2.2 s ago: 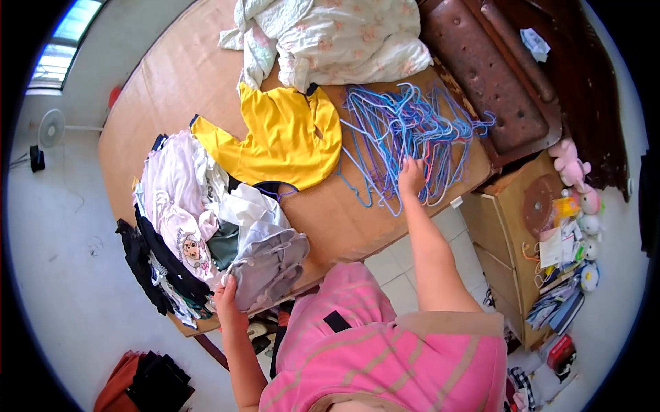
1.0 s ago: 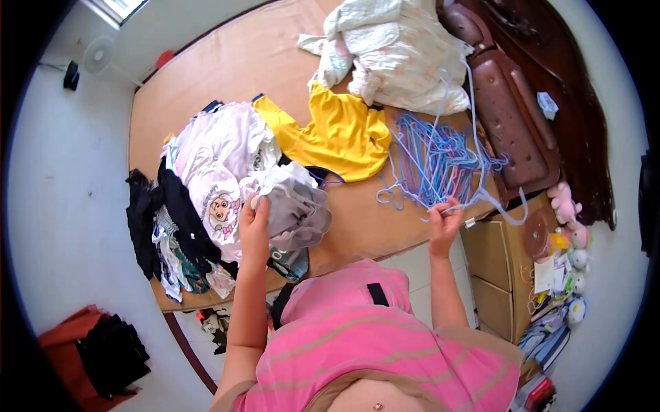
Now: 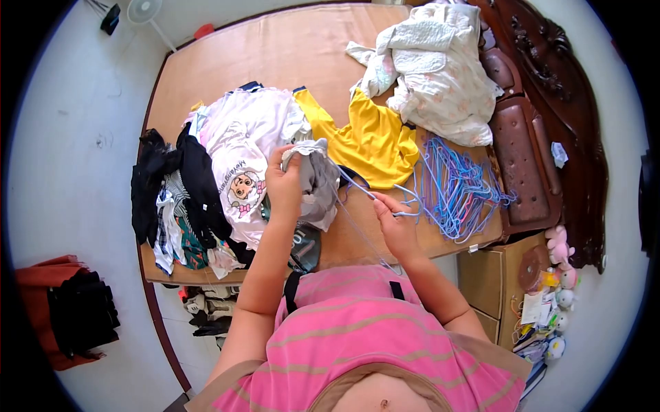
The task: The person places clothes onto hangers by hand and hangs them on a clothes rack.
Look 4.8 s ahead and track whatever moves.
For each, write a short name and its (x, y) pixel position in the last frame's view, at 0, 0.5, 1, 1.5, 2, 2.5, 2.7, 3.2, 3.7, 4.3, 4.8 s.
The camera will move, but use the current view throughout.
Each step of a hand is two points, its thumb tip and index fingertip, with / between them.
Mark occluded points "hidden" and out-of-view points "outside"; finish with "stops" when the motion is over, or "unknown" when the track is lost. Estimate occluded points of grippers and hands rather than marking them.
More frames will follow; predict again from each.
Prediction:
grey and white garment: (318, 185) (334, 190) (355, 176) (366, 188) (358, 181) (370, 182) (365, 185) (352, 188) (359, 168) (350, 171) (369, 184)
pale blue hanger: (366, 206) (392, 186) (426, 146) (406, 143) (395, 142) (387, 155) (384, 164) (383, 160) (415, 138) (424, 150) (410, 142)
left hand: (297, 151)/(296, 148) (324, 163)/(323, 155) (297, 204)/(296, 197) (324, 216)/(332, 216) (361, 150)/(355, 133) (367, 160)/(348, 147) (360, 160)/(352, 152) (343, 164)/(339, 155) (329, 194)/(342, 184) (307, 188)/(307, 184) (360, 249)/(358, 243)
right hand: (375, 204)/(371, 199) (392, 175)/(384, 168) (466, 116)/(456, 108) (426, 120)/(429, 124) (428, 160)/(419, 137) (417, 165)/(405, 154) (404, 171)/(395, 161) (417, 158)/(406, 148) (469, 136)/(448, 116) (474, 141)/(453, 122) (439, 111)/(439, 114)

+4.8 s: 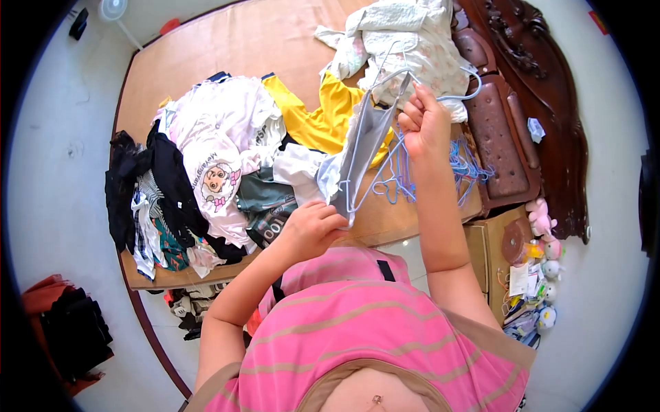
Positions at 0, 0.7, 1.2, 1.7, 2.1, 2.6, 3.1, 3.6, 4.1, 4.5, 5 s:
grey and white garment: (345, 165) (365, 190) (369, 128) (368, 27) (340, 95) stops
pale blue hanger: (387, 118) (396, 178) (388, 60) (365, 42) (324, 163) (323, 160) (327, 164) stops
black trousers: (175, 185) (175, 185) (175, 185) (175, 185) (175, 185) (175, 185) (176, 187) (230, 169) (272, 186) (275, 180) (289, 176)
left hand: (343, 231)/(341, 225) (349, 204)/(350, 190) (315, 209)/(315, 200) (290, 207)/(287, 200) (278, 216)/(275, 210) (231, 198)/(223, 191) (201, 219)/(194, 222) (284, 216)/(278, 214) (278, 194)/(279, 192) (314, 189)/(307, 184) (331, 182)/(323, 177)
right hand: (417, 85)/(417, 88) (403, 167)/(390, 160) (398, 48)/(399, 44) (355, 39)/(339, 27) (323, 177)/(317, 159) (311, 185)/(306, 176) (279, 203)/(277, 200) (257, 184)/(262, 177) (361, 195)/(361, 192) (422, 192)/(426, 193) (417, 182)/(424, 183)

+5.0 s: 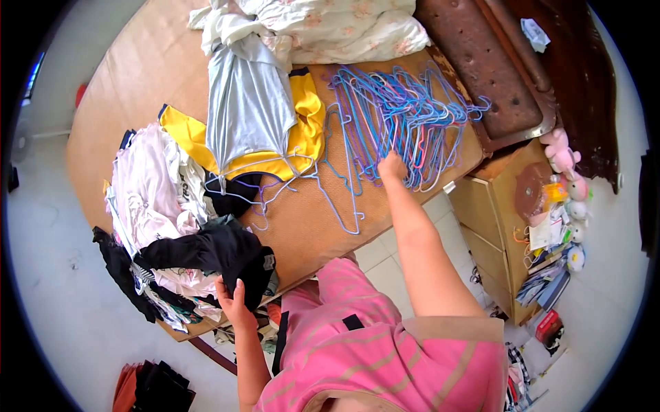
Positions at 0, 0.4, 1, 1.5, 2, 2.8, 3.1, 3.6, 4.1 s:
black trousers: (214, 252) (206, 256) (171, 275) (158, 311) (175, 293) (167, 316) (161, 271) (175, 264) (194, 329)
bright blue hanger: (371, 124) (379, 120) (282, 260) (224, 332) (218, 382) (188, 351) (225, 304) (193, 259) (182, 395)
left hand: (238, 281)/(230, 273) (221, 279)/(217, 272) (176, 296)/(171, 292) (219, 369)/(194, 364) (184, 330)/(166, 329) (121, 378)/(109, 364) (141, 362)/(133, 352) (194, 360)/(183, 358) (133, 361)/(109, 360)
right hand: (382, 158)/(391, 154) (404, 162)/(406, 158) (270, 283)/(265, 266) (202, 348)/(202, 340) outside (209, 402)/(194, 383) (191, 321)/(185, 308) (145, 320)/(131, 293) outside

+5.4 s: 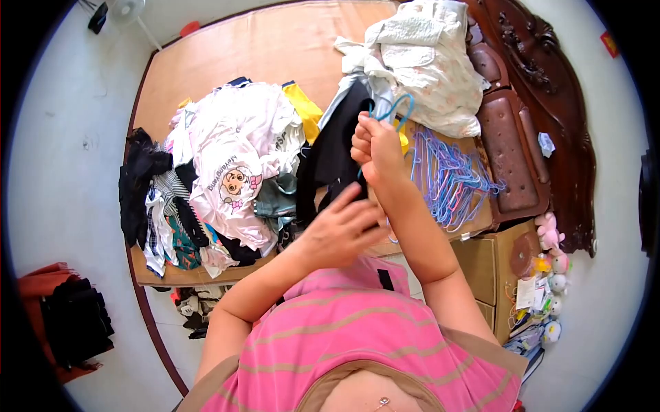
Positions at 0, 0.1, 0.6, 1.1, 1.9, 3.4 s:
pale blue hanger: (354, 179) (354, 179) (354, 179) (354, 179) (354, 179) (585, 146)
black trousers: (335, 149) (346, 148) (328, 165) (331, 166) (255, 250) (316, 296)
bright blue hanger: (373, 129) (372, 128) (391, 108) (290, 172) (193, 343) (265, 288)
yellow shirt with navy trim: (306, 111) (306, 111) (306, 111) (306, 111) (306, 111) (612, 246)
purple hanger: hidden hidden hidden hidden (347, 171) (580, 149)
left hand: (366, 236)/(383, 229) (351, 226)/(366, 209) (277, 197)/(275, 174) (289, 279)/(277, 179) (137, 335)/(149, 326) (250, 278)/(264, 261)
right hand: (360, 119)/(360, 119) (365, 111)/(368, 109) (423, 82)/(409, 79) (286, 195)/(278, 161) (343, 183)/(337, 179) (578, 189)/(560, 178)

